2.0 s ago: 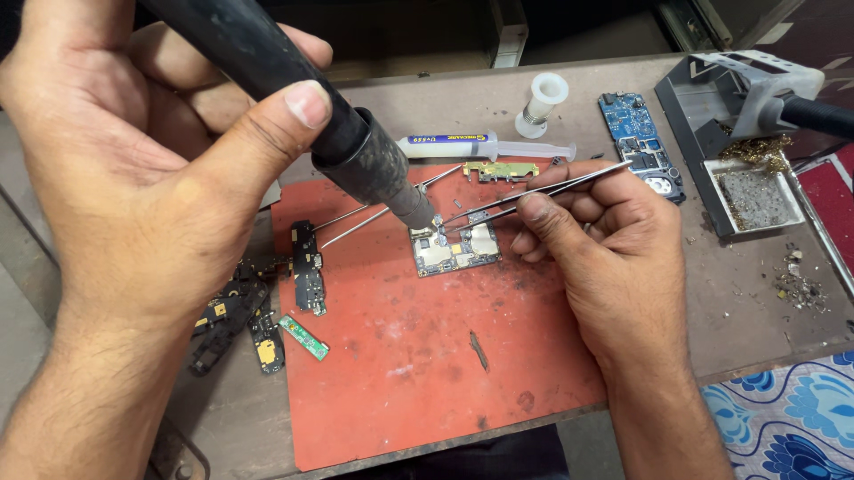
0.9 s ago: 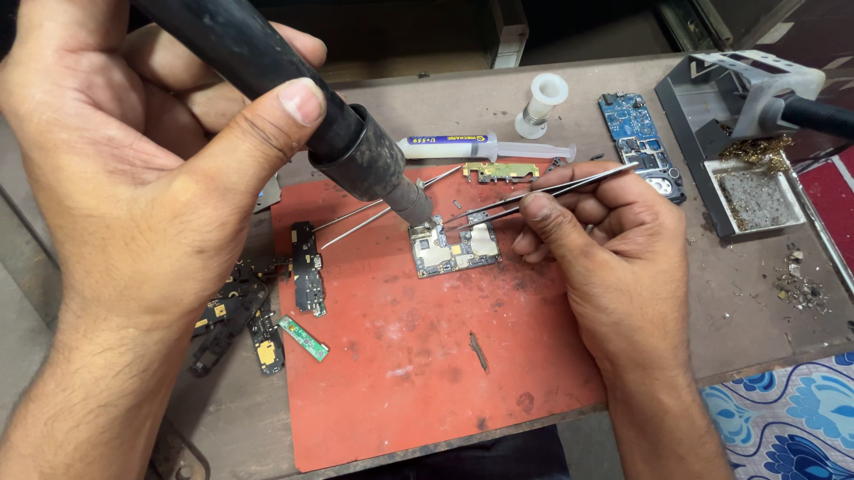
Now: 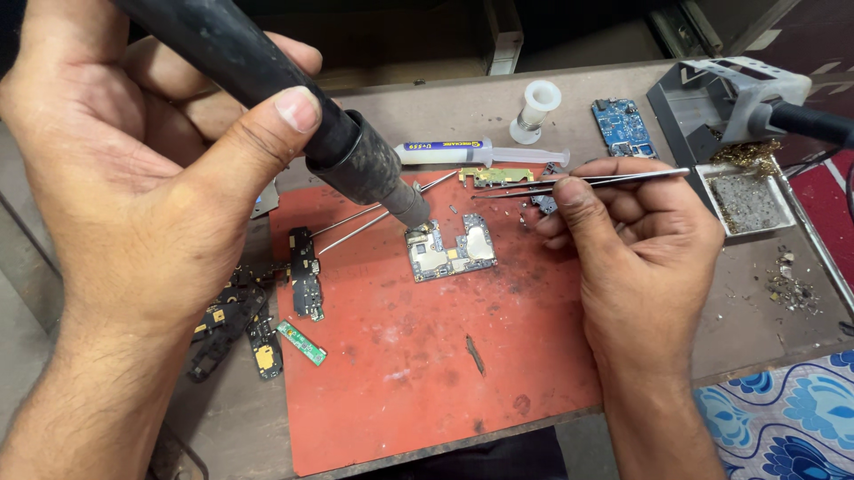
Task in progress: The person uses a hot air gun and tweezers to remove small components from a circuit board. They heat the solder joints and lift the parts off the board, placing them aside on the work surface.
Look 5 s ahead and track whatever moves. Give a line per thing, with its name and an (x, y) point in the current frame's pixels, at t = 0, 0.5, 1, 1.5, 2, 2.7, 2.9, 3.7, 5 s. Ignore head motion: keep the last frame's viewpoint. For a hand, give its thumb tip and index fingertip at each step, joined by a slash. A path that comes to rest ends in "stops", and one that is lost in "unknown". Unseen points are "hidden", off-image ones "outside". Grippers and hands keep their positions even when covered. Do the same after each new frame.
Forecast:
black hot air gun: (300, 116) (302, 115) (300, 115) (301, 112) (296, 107) (289, 102) (300, 113) stops
dark metal tweezers: (580, 184) (576, 195) (566, 204) (605, 181) (570, 176) (536, 181) stops
right hand: (563, 181)/(573, 173) (559, 189)/(574, 172) (536, 208)/(559, 184) (592, 179)/(607, 162) (549, 185)/(547, 167) (520, 191)/(526, 169) (524, 190)/(530, 167) (519, 198)/(525, 174) (517, 197)/(526, 174)

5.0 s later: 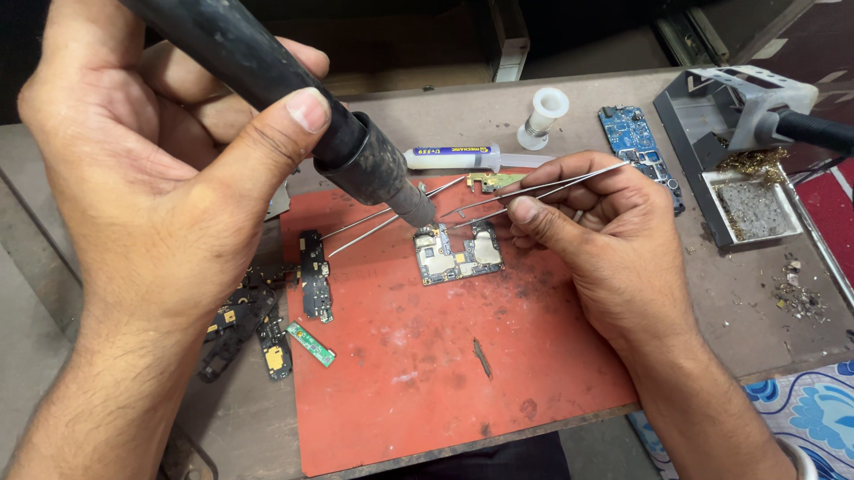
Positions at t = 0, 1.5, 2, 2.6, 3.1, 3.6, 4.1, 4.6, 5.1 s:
black hot air gun: (310, 117) (299, 108) (298, 106) (307, 115) (311, 116) (312, 123) (297, 114) (289, 115) (292, 120)
dark metal tweezers: (536, 191) (537, 189) (575, 169) (568, 190) (565, 193) (568, 195) (565, 203) (533, 202) (548, 199)
left hand: (307, 89)/outside (293, 93)/outside (294, 89)/outside (304, 86)/outside (305, 86)/outside (308, 96)/outside (296, 91)/outside (292, 87)/outside (300, 82)/(214, 2)
right hand: (521, 203)/(530, 180) (524, 199)/(532, 175) (556, 177)/(571, 155) (549, 202)/(559, 179) (550, 203)/(555, 181) (556, 200)/(561, 183) (544, 212)/(552, 192) (517, 210)/(531, 187) (534, 208)/(562, 178)

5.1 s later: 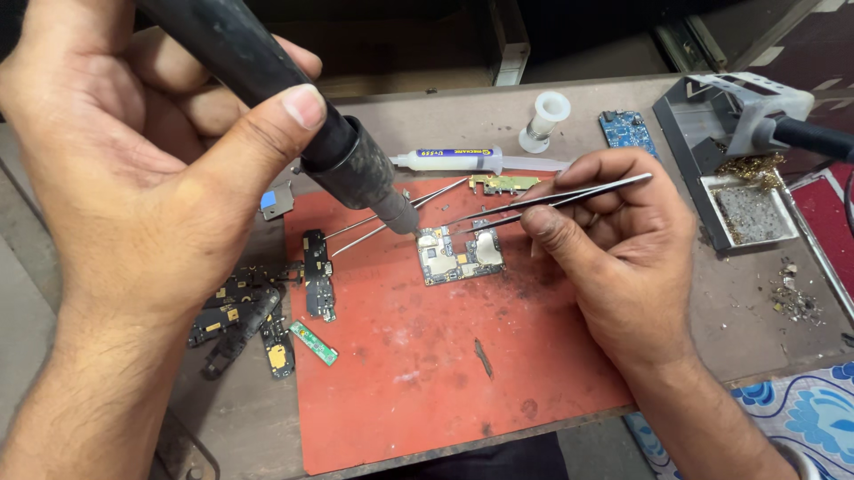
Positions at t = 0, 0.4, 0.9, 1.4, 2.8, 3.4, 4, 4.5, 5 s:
dark metal tweezers: (550, 201) (539, 208) (535, 209) (538, 206) (531, 208) (529, 211) stops
left hand: (305, 82)/(220, 2) (300, 93)/(210, 0) (302, 99)/(212, 7) (292, 101)/outside (312, 94)/outside (308, 100)/outside stops
right hand: (536, 210)/(564, 180) (528, 216)/(538, 197) (534, 213)/(552, 193) (532, 212)/(554, 193) (527, 215)/(545, 193) (526, 215)/(544, 194) (520, 217)/(540, 197) stops

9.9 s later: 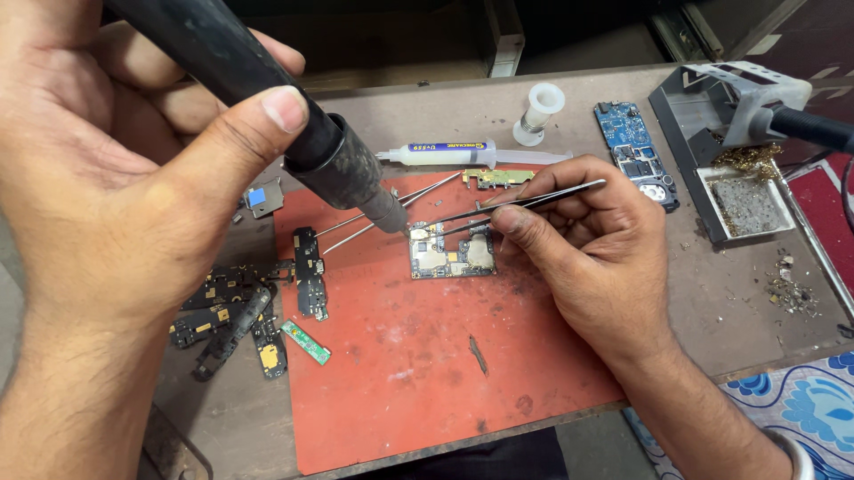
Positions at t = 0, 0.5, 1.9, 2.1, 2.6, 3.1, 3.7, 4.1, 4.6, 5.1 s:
left hand: (280, 93)/outside (282, 91)/outside (275, 92)/outside (276, 95)/outside (277, 98)/outside (273, 95)/outside (271, 95)/(194, 35) (273, 89)/(178, 11) (268, 87)/outside (269, 90)/(167, 5)

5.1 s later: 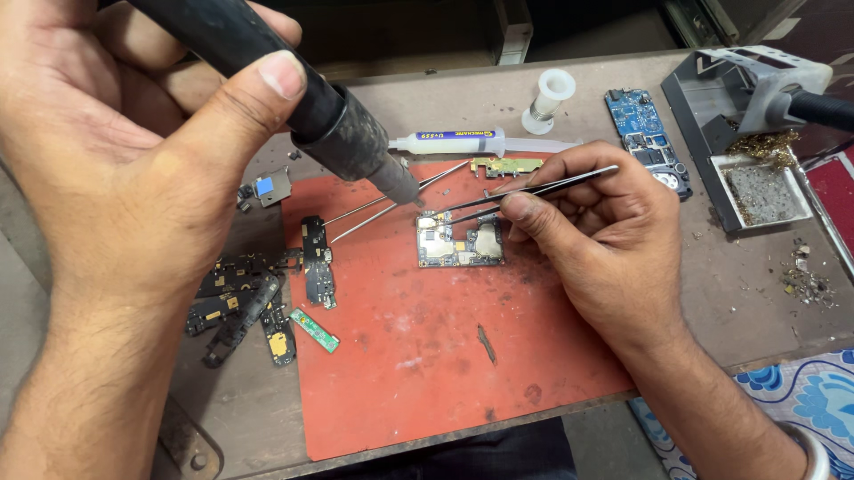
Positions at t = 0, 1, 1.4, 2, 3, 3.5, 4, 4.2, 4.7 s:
left hand: (279, 71)/outside (274, 78)/(185, 7) (279, 77)/outside (282, 76)/(190, 8) (284, 80)/(199, 14) (285, 80)/(190, 6) (288, 77)/(195, 10) stops

